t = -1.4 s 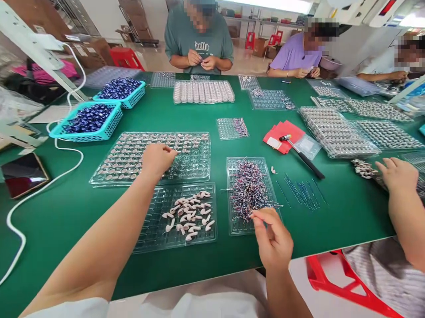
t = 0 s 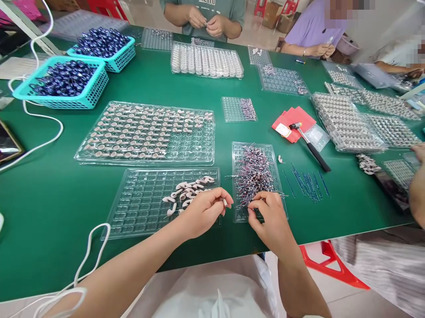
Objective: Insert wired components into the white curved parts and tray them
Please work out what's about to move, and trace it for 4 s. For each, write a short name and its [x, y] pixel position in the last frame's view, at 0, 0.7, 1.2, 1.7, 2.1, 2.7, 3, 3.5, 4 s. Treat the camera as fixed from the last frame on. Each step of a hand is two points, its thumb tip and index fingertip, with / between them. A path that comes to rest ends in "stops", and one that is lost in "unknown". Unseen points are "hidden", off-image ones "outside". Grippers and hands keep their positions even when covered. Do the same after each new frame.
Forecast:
white curved plastic part: [225, 202] [221, 199] [221, 200] [222, 200] [222, 201] hidden hidden hidden [216, 206]
small component with thin wires: hidden hidden hidden hidden hidden [240, 207] [234, 211] stops
left hand: [223, 203]/[231, 207] [221, 203]/[227, 207] [222, 203]/[229, 206] [222, 203]/[230, 207] [223, 203]/[230, 208] [236, 208]/[235, 208] [238, 216]/[232, 219] [230, 210]/[229, 219] [233, 209]/[228, 218]
right hand: [252, 208]/[249, 208] [251, 212]/[248, 210] [249, 207]/[245, 209] [248, 209]/[245, 212] [248, 208]/[245, 208] [248, 211]/[243, 210] [243, 220]/[234, 216] [239, 219]/[232, 215] [238, 214]/[235, 214]

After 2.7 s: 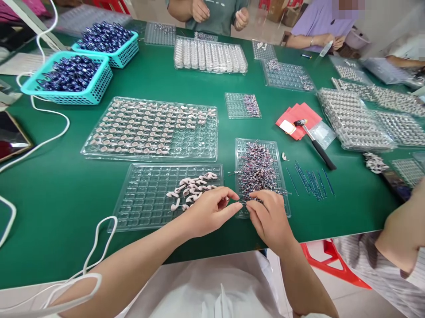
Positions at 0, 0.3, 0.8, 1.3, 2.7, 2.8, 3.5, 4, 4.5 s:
small component with thin wires: [244, 203] [237, 207] [236, 206] [238, 207] [237, 206] [238, 205] [241, 203] stops
left hand: [240, 204]/[238, 204] [241, 211]/[235, 215] stops
right hand: [251, 207]/[246, 206] [246, 216]/[238, 212] [242, 215]/[235, 211] [242, 210]/[239, 210] [243, 211]/[240, 206] [235, 214]/[238, 206] unknown

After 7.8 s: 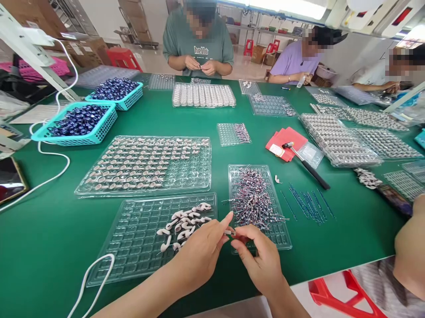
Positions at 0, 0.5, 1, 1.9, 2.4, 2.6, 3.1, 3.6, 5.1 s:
white curved plastic part: [229, 232] [228, 235] [229, 238] [233, 240] [233, 242] [233, 242] [236, 233] [234, 234] [180, 155]
left hand: [222, 240]/[237, 215] [222, 242]/[237, 217] [220, 245]/[238, 221] [228, 243]/[237, 238] [227, 243]/[238, 240] [228, 243]/[238, 240] [232, 245]/[232, 234] [223, 237]/[230, 241] [186, 157]/[181, 158]
right hand: [237, 242]/[234, 235] [239, 240]/[233, 239] [237, 243]/[230, 240] [242, 244]/[237, 241] [240, 246]/[236, 244] [240, 246]/[237, 244] [245, 236]/[243, 241] [245, 235]/[243, 243] [236, 242]/[232, 238]

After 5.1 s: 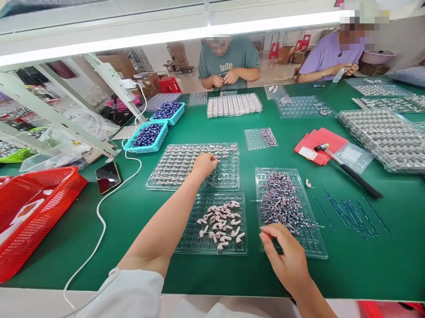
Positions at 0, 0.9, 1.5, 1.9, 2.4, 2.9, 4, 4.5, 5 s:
white curved plastic part: hidden [249, 210] [261, 229] [260, 228] [255, 228] [254, 228] hidden hidden hidden
small component with thin wires: hidden hidden hidden hidden hidden hidden [266, 232] [252, 216] [248, 206]
left hand: [218, 160]/[214, 160] [247, 210]/[250, 198] [261, 233]/[263, 231] [260, 232]/[267, 225] [256, 231]/[262, 234] [256, 231]/[263, 230] [265, 233]/[268, 235] [247, 209]/[250, 213] [243, 206]/[246, 208]
right hand: [265, 237]/[261, 232] [294, 237]/[289, 234] [293, 236]/[290, 235] [289, 233]/[286, 235] [288, 239]/[283, 235] [282, 239]/[277, 242] [271, 232]/[268, 234] [276, 225]/[271, 224] [255, 215]/[252, 218]

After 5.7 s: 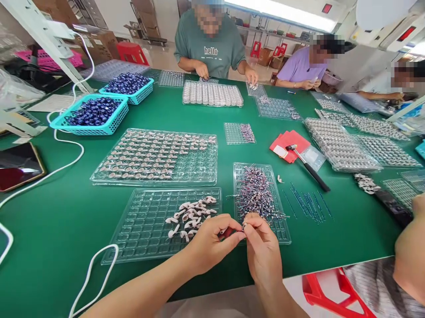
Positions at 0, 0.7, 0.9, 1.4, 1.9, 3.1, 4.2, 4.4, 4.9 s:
white curved plastic part: [224, 232] [218, 226] [219, 227] [220, 226] hidden [220, 229] [226, 224] [228, 223] [234, 225]
small component with thin wires: [244, 226] [240, 234] [240, 234] [240, 234] [242, 234] [241, 236] [248, 232] [248, 231] [247, 228]
left hand: [243, 234]/[243, 238] [239, 233]/[236, 242] [239, 233]/[236, 243] [238, 229]/[237, 240] [238, 232]/[240, 240] [241, 232]/[235, 238] [236, 229]/[240, 226] [237, 223]/[243, 226] [241, 231]/[244, 225]
right hand: [248, 225]/[245, 227] [244, 239]/[240, 234] [244, 238]/[241, 234] [245, 238]/[242, 232] [244, 238]/[242, 236] [247, 236]/[246, 240] [257, 229]/[255, 234] [257, 229]/[256, 233] [254, 231]/[253, 232]

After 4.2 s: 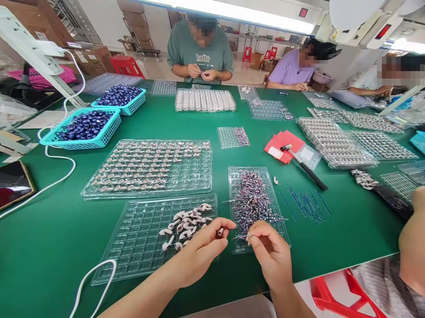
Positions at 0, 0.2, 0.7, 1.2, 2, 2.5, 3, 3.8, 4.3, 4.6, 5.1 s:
white curved plastic part: [220, 231] [223, 231] [230, 232] [229, 232] [232, 233] [233, 234] [236, 232] [236, 234] stops
small component with thin wires: [244, 238] [243, 237] [243, 234] [241, 234] [239, 235] [236, 234] hidden hidden hidden hidden hidden
left hand: [231, 237]/[236, 232] [231, 230]/[239, 233] [236, 238]/[240, 231] [237, 237]/[240, 230] [232, 235]/[239, 226] [231, 235]/[240, 225] [232, 239]/[239, 224] [234, 237]/[240, 233] [234, 238]/[243, 233] stops
right hand: [252, 235]/[251, 240] [253, 235]/[252, 239] [251, 237]/[248, 238] [248, 236]/[246, 238] [243, 238]/[242, 240] [241, 238]/[236, 237] [243, 236]/[239, 238] [245, 240]/[241, 235] [245, 240]/[240, 236] stops

